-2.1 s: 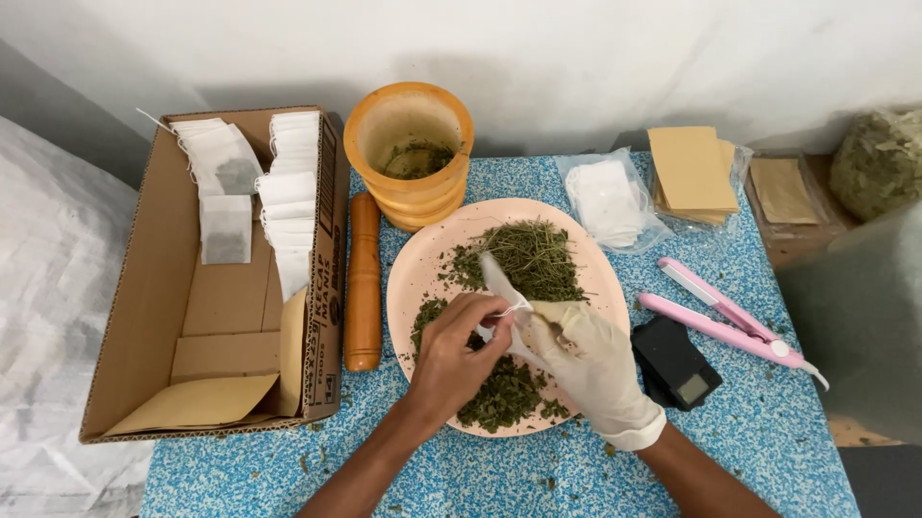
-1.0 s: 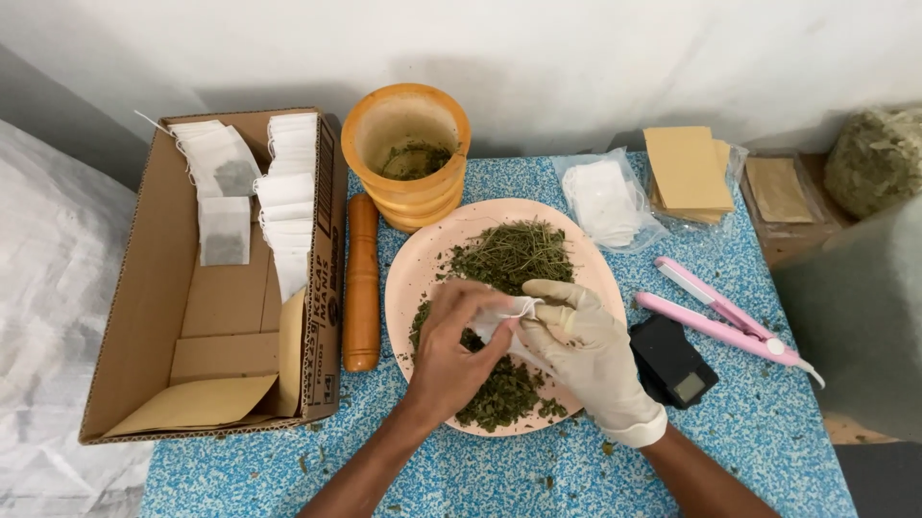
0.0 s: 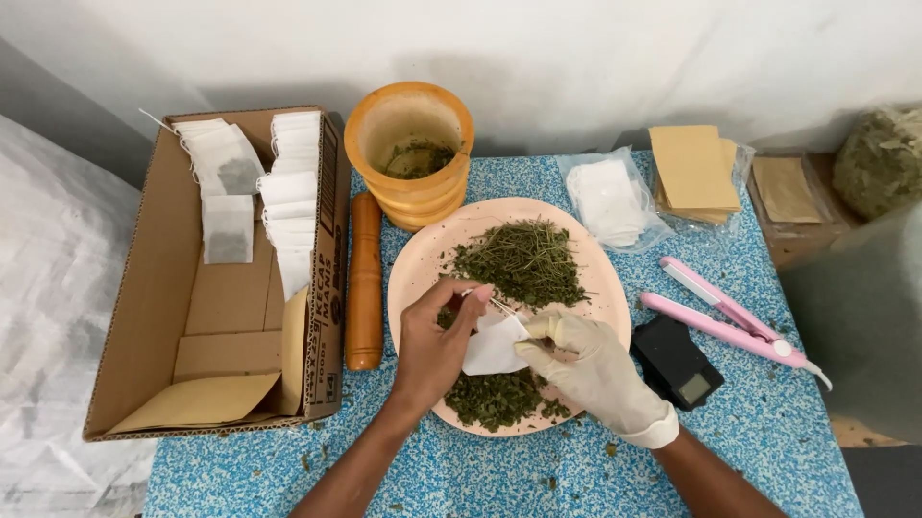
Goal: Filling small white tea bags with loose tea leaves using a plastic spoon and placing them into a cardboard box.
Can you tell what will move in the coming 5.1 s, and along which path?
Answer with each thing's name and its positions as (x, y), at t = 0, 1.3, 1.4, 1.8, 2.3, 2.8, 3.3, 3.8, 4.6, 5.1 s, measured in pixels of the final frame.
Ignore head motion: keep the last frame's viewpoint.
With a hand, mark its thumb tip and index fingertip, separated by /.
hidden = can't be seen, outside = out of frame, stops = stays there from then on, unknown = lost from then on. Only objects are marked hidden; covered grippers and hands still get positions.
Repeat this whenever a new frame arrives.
white drawstring tea bag: (494, 345) (525, 305) (526, 305) (520, 316) (526, 315) (517, 319) (517, 325) (529, 309) (517, 312) (524, 318)
left hand: (485, 295)/(491, 292) (566, 409)/(566, 363) (558, 370)/(558, 325) (513, 297)/(515, 299) (518, 308)/(516, 310) (509, 309)/(510, 309) (525, 326)/(540, 294) (528, 325)/(541, 301) (525, 321)/(523, 320) (521, 319)/(519, 321)
right hand: (522, 351)/(507, 339) (544, 308)/(548, 307) (539, 308)/(544, 307) (531, 319)/(542, 311) (531, 323)/(532, 311) (534, 319)/(539, 317) (525, 334)/(530, 336) (535, 324)/(532, 304) (544, 325)/(523, 313) (535, 326)/(517, 306)

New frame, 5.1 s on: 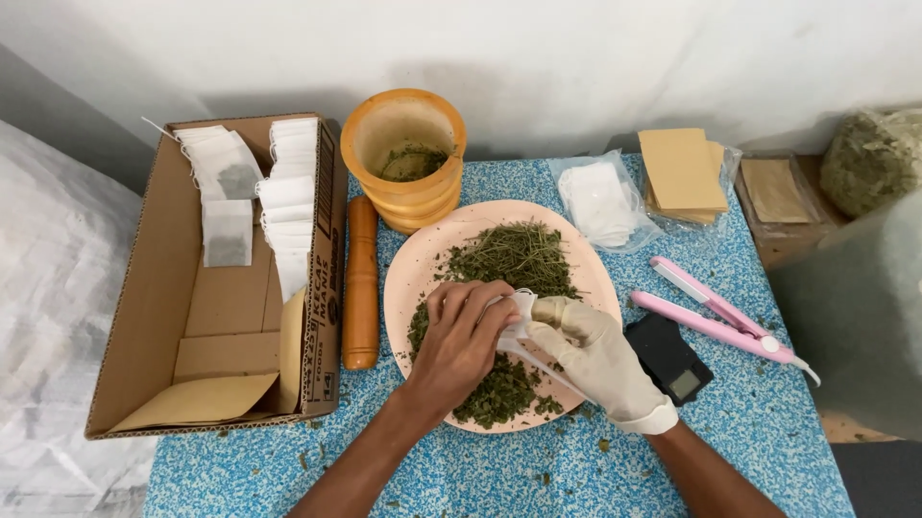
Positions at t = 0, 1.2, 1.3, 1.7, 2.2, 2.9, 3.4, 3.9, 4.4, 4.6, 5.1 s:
white drawstring tea bag: (516, 314) (527, 316) (524, 317) (509, 308) (459, 286) (463, 294) (456, 290) (457, 291) stops
white plastic spoon: (534, 361) (534, 361) (534, 361) (534, 361) (527, 354) (545, 332) (543, 314) (552, 335) (525, 364) (537, 352) (570, 317)
left hand: (513, 314)/(511, 317) (530, 343)/(526, 296) (535, 348)/(528, 294) (520, 336)/(510, 282) (477, 308)/(455, 256) (481, 315)/(464, 268) (473, 311)/(453, 264) (472, 311)/(452, 266) (476, 317)/(458, 274) stops
right hand: (527, 322)/(509, 302) (522, 327)/(519, 313) (523, 333)/(516, 322) (532, 319)/(525, 299) (526, 369)/(534, 350) (538, 337)/(522, 327) (552, 348)/(533, 308) (561, 324)/(538, 323) (530, 363)/(516, 374) (544, 344)/(529, 356) (572, 303)/(554, 310)

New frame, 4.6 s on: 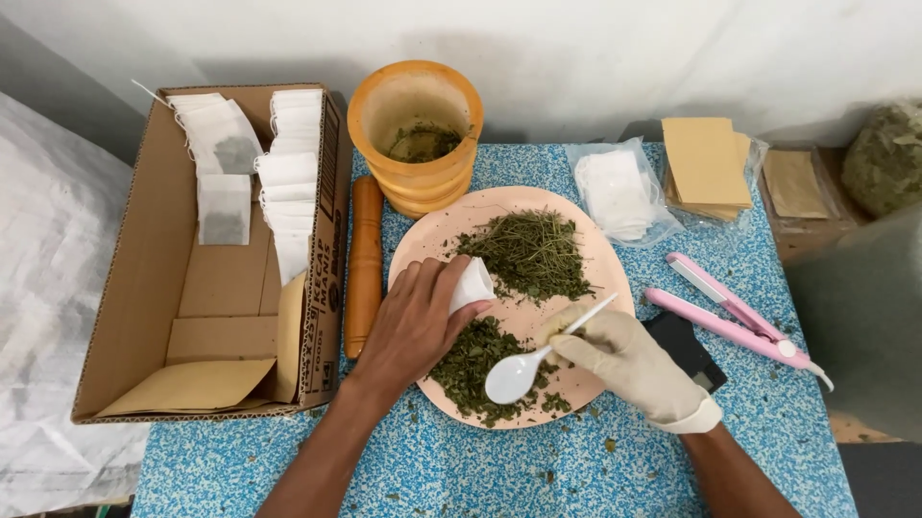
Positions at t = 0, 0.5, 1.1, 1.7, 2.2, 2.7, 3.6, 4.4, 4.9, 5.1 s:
white drawstring tea bag: (473, 285) (474, 286) (481, 292) (487, 300) (487, 300) (488, 301) (503, 318) (501, 312) (495, 315) (496, 308)
white plastic spoon: (549, 348) (586, 313) (568, 318) (571, 312) (564, 316) (581, 304) (608, 279) (586, 285) (539, 281) (545, 275)
left hand: (486, 309)/(469, 260) (488, 310)/(473, 261) (493, 316)/(481, 267) (499, 323)/(487, 279) (499, 321)/(489, 280) (500, 323)/(490, 282) (520, 349)/(508, 293) (517, 341)/(503, 289) (520, 339)/(505, 284) (517, 337)/(498, 281)
right hand: (557, 340)/(540, 352) (589, 299)/(568, 306) (573, 303)/(556, 315) (580, 295)/(566, 304) (575, 301)/(557, 317) (593, 287)/(574, 299) (631, 269)/(609, 269) (593, 282)/(570, 279) (534, 273)/(525, 271) (541, 265)/(529, 269)

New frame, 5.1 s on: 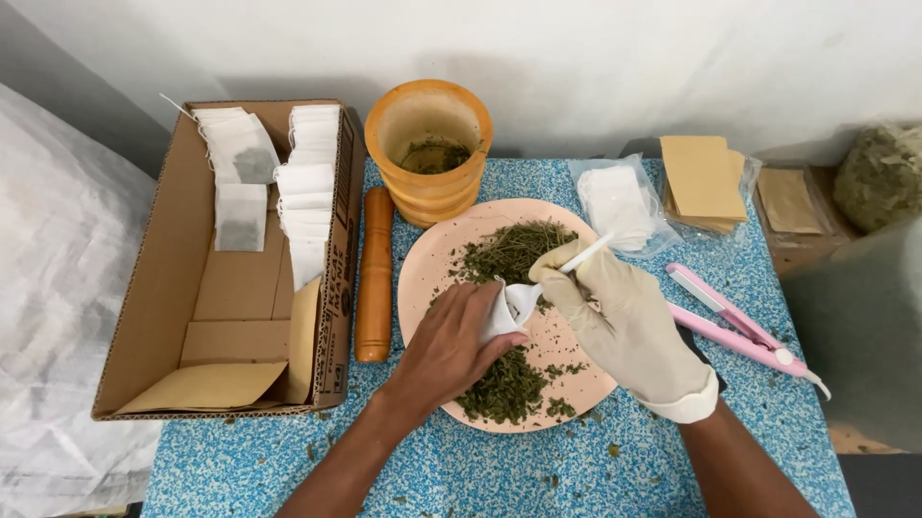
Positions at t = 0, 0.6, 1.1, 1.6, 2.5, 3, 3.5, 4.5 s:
white plastic spoon: (552, 278) (541, 284) (530, 285) (536, 285) (560, 261) (586, 262) stops
right hand: (548, 270)/(536, 273) (531, 281)/(524, 278) (519, 280)/(510, 275) (532, 294)/(510, 292) (556, 265)/(546, 265) (583, 260)/(579, 276) (580, 261)/(601, 284) (581, 259)/(580, 276)

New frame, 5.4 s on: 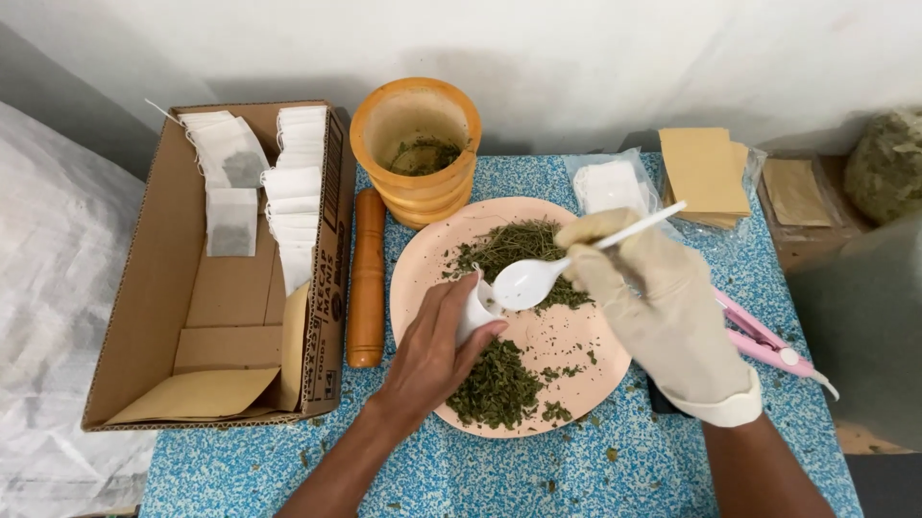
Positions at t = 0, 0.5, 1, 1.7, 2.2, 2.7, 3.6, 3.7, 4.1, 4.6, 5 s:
white plastic spoon: (582, 255) (559, 296) (560, 307) (554, 320) (553, 324) (593, 305) (573, 293) (560, 293) (525, 303) (542, 305) (530, 293)
left hand: (494, 331)/(478, 279) (489, 318)/(469, 270) (493, 319)/(469, 270) (497, 325)/(471, 273) (494, 324)/(482, 286) (493, 319)/(469, 270) (508, 342)/(499, 292) (507, 340)/(495, 291) (510, 336)/(491, 284) stops
right hand: (572, 261)/(561, 251) (565, 300)/(554, 311) (558, 313)/(551, 317) (563, 311)/(546, 308) (563, 311)/(546, 310) (613, 281)/(595, 285) (584, 274)/(561, 281) (573, 270)/(547, 282) (519, 290)/(516, 308) (542, 306)/(536, 296) (525, 295)/(517, 295)

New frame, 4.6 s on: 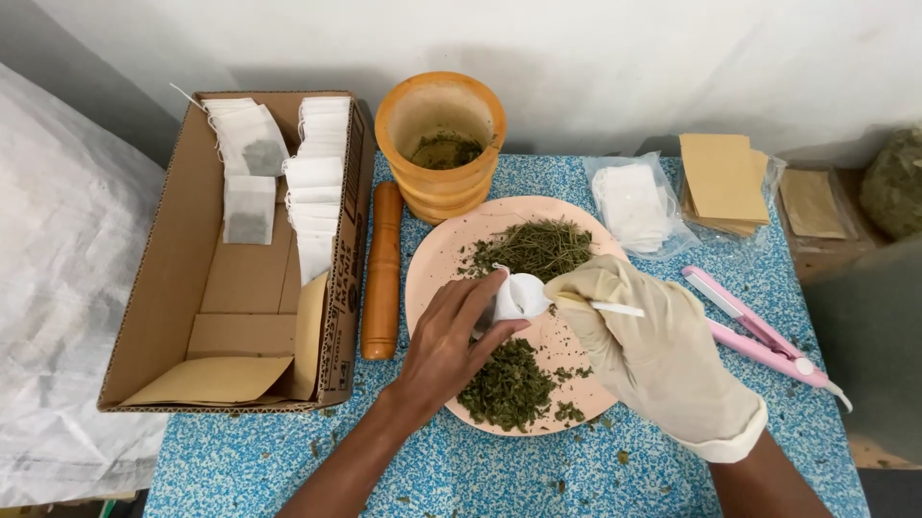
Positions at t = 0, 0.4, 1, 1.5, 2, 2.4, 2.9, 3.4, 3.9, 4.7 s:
white drawstring tea bag: (504, 301) (505, 304) (506, 303) (496, 304) (491, 298) (497, 302) (499, 302) (495, 307) (497, 305) (482, 297)
white plastic spoon: (568, 302) (554, 290) (570, 295) (577, 289) (591, 313) (569, 329) (605, 298) (599, 274) (575, 301) (557, 324)
left hand: (518, 329)/(502, 277) (522, 334)/(505, 281) (517, 328)/(501, 279) (517, 326)/(496, 279) (514, 312)/(490, 269) (518, 320)/(498, 276) (516, 319)/(499, 277) (516, 323)/(499, 281) (518, 331)/(493, 273) (501, 309)/(481, 265)
right hand: (568, 304)/(561, 293) (551, 292)/(541, 292) (569, 296)/(561, 295) (576, 288)/(566, 285) (603, 297)/(574, 312) (576, 304)/(559, 323) (632, 266)/(608, 280) (624, 254)/(595, 261) (578, 309)/(555, 290) (553, 343)/(544, 310)

